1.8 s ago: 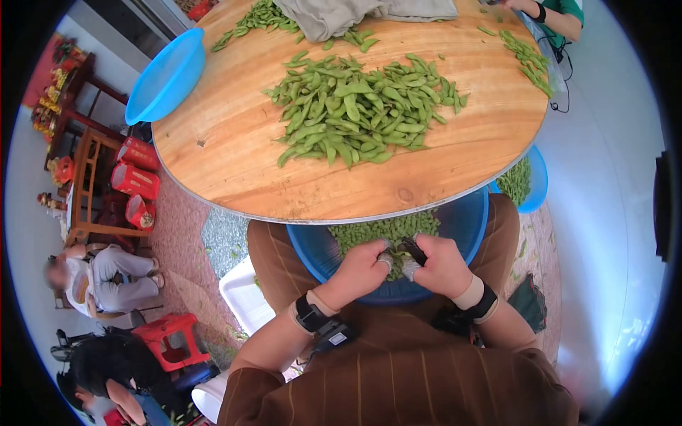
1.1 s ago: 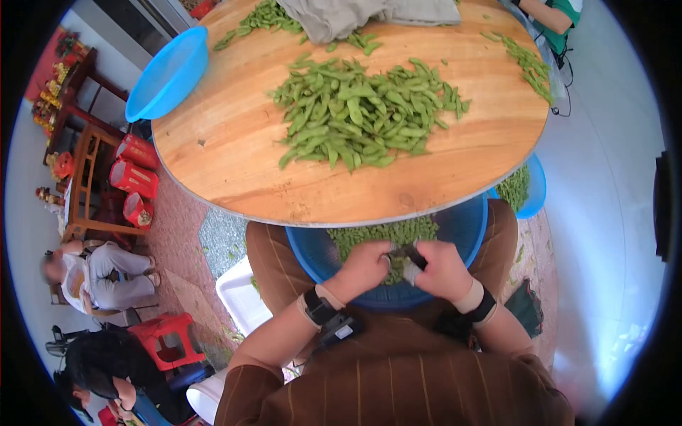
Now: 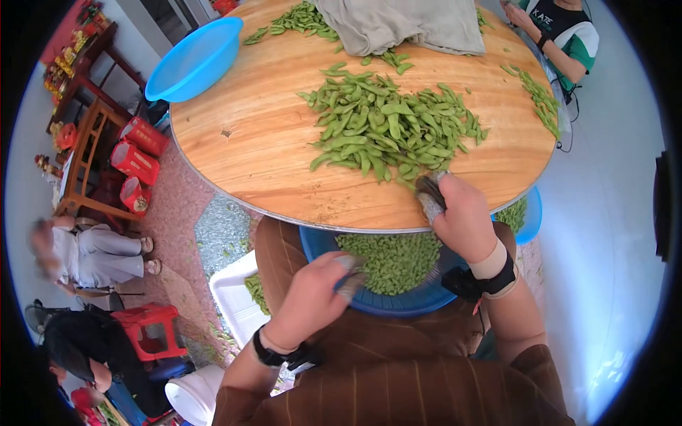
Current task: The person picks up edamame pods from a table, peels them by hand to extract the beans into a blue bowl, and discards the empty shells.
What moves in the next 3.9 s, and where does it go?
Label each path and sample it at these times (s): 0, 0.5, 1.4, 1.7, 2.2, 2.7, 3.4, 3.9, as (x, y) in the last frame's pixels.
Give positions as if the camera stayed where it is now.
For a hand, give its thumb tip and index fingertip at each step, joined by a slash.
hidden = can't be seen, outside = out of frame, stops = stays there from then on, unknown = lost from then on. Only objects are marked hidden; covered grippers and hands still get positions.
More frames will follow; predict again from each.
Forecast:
small black knife: (432, 192) (445, 248) (436, 273) (433, 271) (441, 284) (428, 290) (436, 279) (422, 268)
green edamame pod: (411, 185) (407, 232) (412, 271) (409, 266) (415, 282) (410, 293) (404, 285) (403, 257)
left hand: (352, 272)/(355, 254) (399, 248)/(415, 240) (411, 275)/(413, 270) (403, 278)/(403, 276) (402, 287)/(402, 298) (397, 306)/(404, 305) (392, 297)/(395, 301) (403, 262)/(409, 265)
right hand: (432, 202)/(435, 187) (430, 263)/(435, 236) (432, 282)/(416, 263) (429, 285)/(415, 274) (429, 290)/(425, 272) (427, 300)/(425, 288) (424, 282)/(422, 265) (409, 277)/(412, 275)

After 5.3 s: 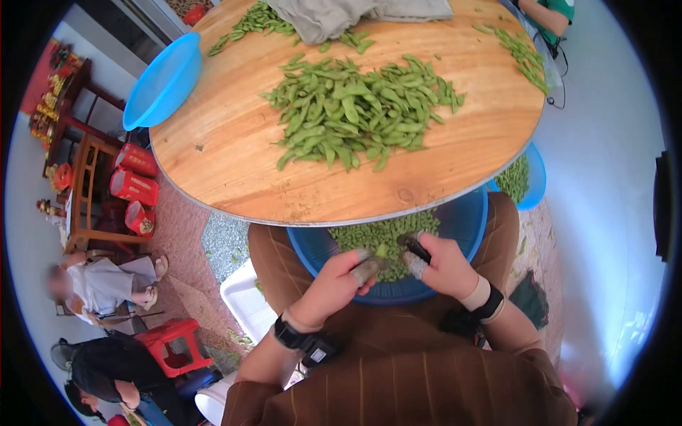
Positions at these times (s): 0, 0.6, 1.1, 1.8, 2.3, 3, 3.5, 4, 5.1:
small black knife: (418, 249) (398, 151) (430, 229) (420, 249) (413, 248) (429, 250) (424, 251) (425, 248) (415, 202)
green edamame pod: hidden (384, 154) (389, 211) (402, 252) (394, 246) (400, 258) (407, 254) (376, 254) (241, 289)
left hand: (374, 262)/(380, 267) (289, 274)/(287, 260) (387, 231)/(402, 222) (388, 266)/(398, 262) (376, 266)/(381, 249) (379, 249)/(391, 247) (396, 269)/(402, 269) (380, 265)/(386, 259) (236, 300)/(240, 291)
right hand: (409, 260)/(415, 252) (386, 168)/(402, 152) (418, 244)/(414, 218) (421, 259)/(394, 243) (415, 267)/(398, 255) (428, 262)/(411, 247) (423, 263)/(407, 243) (411, 262)/(405, 242) (398, 215)/(406, 198)

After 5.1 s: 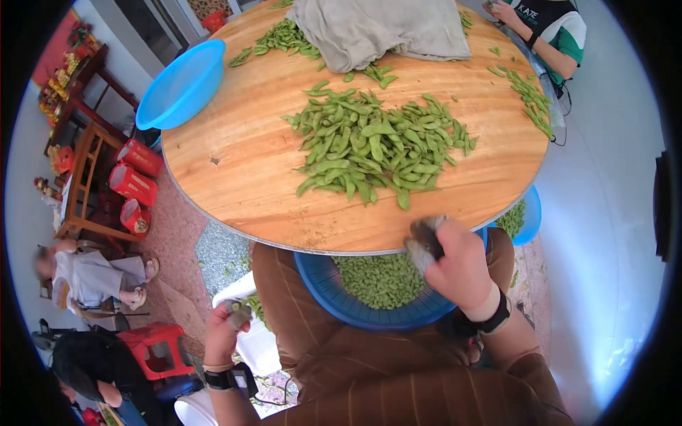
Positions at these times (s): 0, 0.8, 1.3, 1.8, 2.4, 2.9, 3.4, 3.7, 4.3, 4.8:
small black knife: (428, 240) (454, 255) (437, 271) (434, 275) (428, 282) (418, 199) (432, 282) (429, 278) (424, 277) (417, 282)
green edamame pod: (403, 198) (422, 266) (410, 262) (408, 269) (392, 277) hidden hidden hidden hidden hidden
green edamame pod: hidden (415, 196) (415, 196) (415, 196) (415, 196) (406, 193) (401, 259) (398, 260) (404, 268) (399, 282)
left hand: (238, 316)/(241, 308) (406, 273)/(420, 286) (402, 278)/(412, 263) (394, 290)/(402, 274) (380, 279)/(391, 289) (258, 317)/(246, 312) (397, 281)/(410, 273) (389, 277)/(399, 274) (389, 279)/(399, 266) (388, 285)/(385, 277)
right hand: (412, 250)/(421, 236) (435, 278)/(427, 255) (431, 287)/(418, 252) (428, 285)/(412, 260) (423, 291)/(417, 269) (423, 212)/(420, 191) (420, 290)/(423, 274) (424, 293)/(423, 279) (420, 289)/(406, 274) (414, 292)/(398, 280)

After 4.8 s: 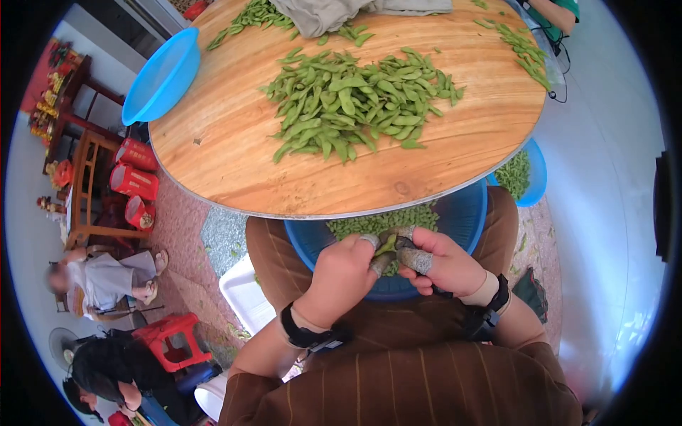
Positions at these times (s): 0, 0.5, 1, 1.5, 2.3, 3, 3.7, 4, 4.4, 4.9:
small black knife: (406, 244) (423, 242) (411, 256) (410, 253) (410, 260) (418, 208) (415, 246) (416, 239) (413, 238) (419, 244)
green edamame pod: (387, 245) (395, 244) (379, 250) (389, 264) (383, 268) hidden hidden hidden hidden hidden
green edamame pod: (412, 145) (412, 145) (412, 145) (412, 145) (412, 145) (389, 191) (398, 237) (388, 232) (392, 238) (393, 242)
left hand: (377, 249)/(373, 240) (382, 266)/(391, 265) (364, 270)/(371, 270) (378, 279)/(385, 278) (374, 276)/(379, 284) (353, 251)/(363, 238) (371, 256)/(385, 234) (364, 254)/(379, 234) (371, 248)/(377, 236) (376, 241)/(387, 252)
right hand: (403, 255)/(386, 243) (406, 255)/(404, 230) (410, 267)/(408, 247) (408, 267)/(408, 251) (400, 277)/(406, 265) (400, 219)/(406, 197) (401, 259)/(391, 239) (409, 251)/(390, 220) (409, 256)/(390, 229) (400, 258)/(395, 230)

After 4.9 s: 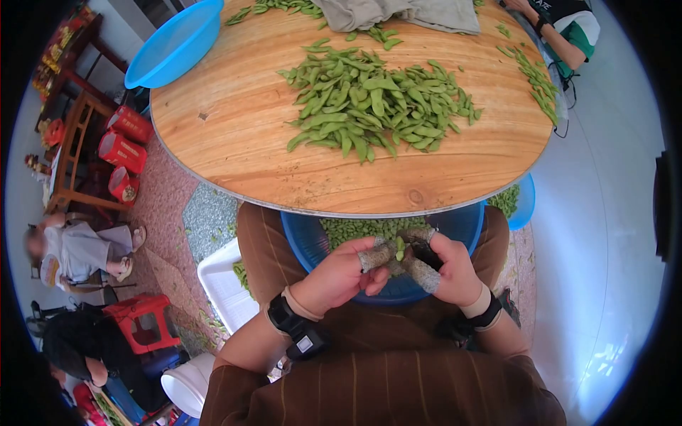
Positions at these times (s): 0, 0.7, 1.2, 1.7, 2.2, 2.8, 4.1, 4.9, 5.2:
small black knife: (426, 253) (402, 152) (436, 246) (419, 246) (409, 260) (417, 250) (408, 259) (453, 213) (440, 232)
green edamame pod: hidden (390, 145) (396, 219) (389, 232) (389, 267) (392, 250) (326, 276) hidden hidden
green edamame pod: hidden hidden hidden hidden hidden hidden hidden (426, 222) (404, 235)
left hand: (386, 246)/(395, 258) (237, 278)/(213, 260) (400, 246)/(411, 226) (384, 256)/(391, 238) (379, 288)/(383, 272) (382, 273)/(387, 276) (309, 295)/(319, 297) (368, 231)/(384, 215) (388, 255)/(401, 253)
right hand: (406, 265)/(404, 236) (403, 165)/(409, 148) (420, 237)/(407, 224) (411, 261)/(400, 229) (408, 274)/(384, 259) (401, 265)/(395, 237) (397, 276)/(403, 262) (426, 232)/(424, 221) (418, 249)/(416, 224)

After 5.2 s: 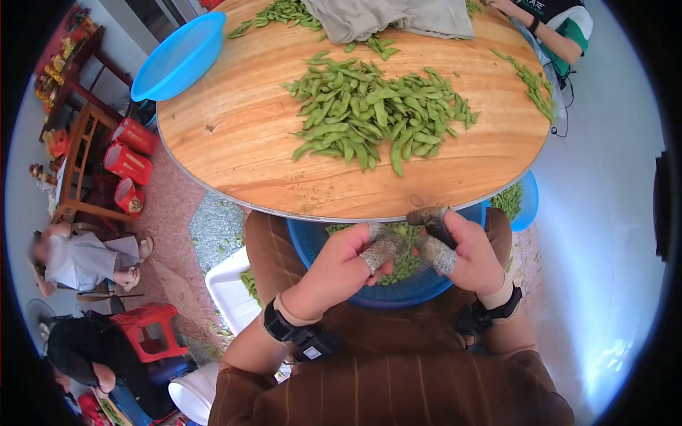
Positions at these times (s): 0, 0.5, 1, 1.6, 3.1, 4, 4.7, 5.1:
small black knife: (440, 232) (426, 247) (422, 262) (410, 265) (407, 255) (409, 259) (412, 160) (429, 231)
green edamame pod: (406, 236) (402, 242) (398, 253) (394, 264) (391, 253) (358, 247) hidden hidden
green edamame pod: (396, 162) (396, 162) (396, 162) (396, 162) (396, 162) (396, 162) (396, 151) (401, 198)
left hand: (391, 256)/(403, 254) (388, 248)/(394, 236) (380, 249)/(386, 261) (388, 261)/(384, 278) (380, 263)/(385, 247) (349, 251)/(361, 253) (321, 254)/(325, 238) (392, 235)/(409, 222)
right hand: (419, 249)/(417, 226) (417, 262)/(401, 230) (411, 273)/(402, 246) (399, 273)/(403, 261) (406, 269)/(388, 251) (398, 269)/(403, 254) (414, 172)/(418, 156) (411, 238)/(415, 219)

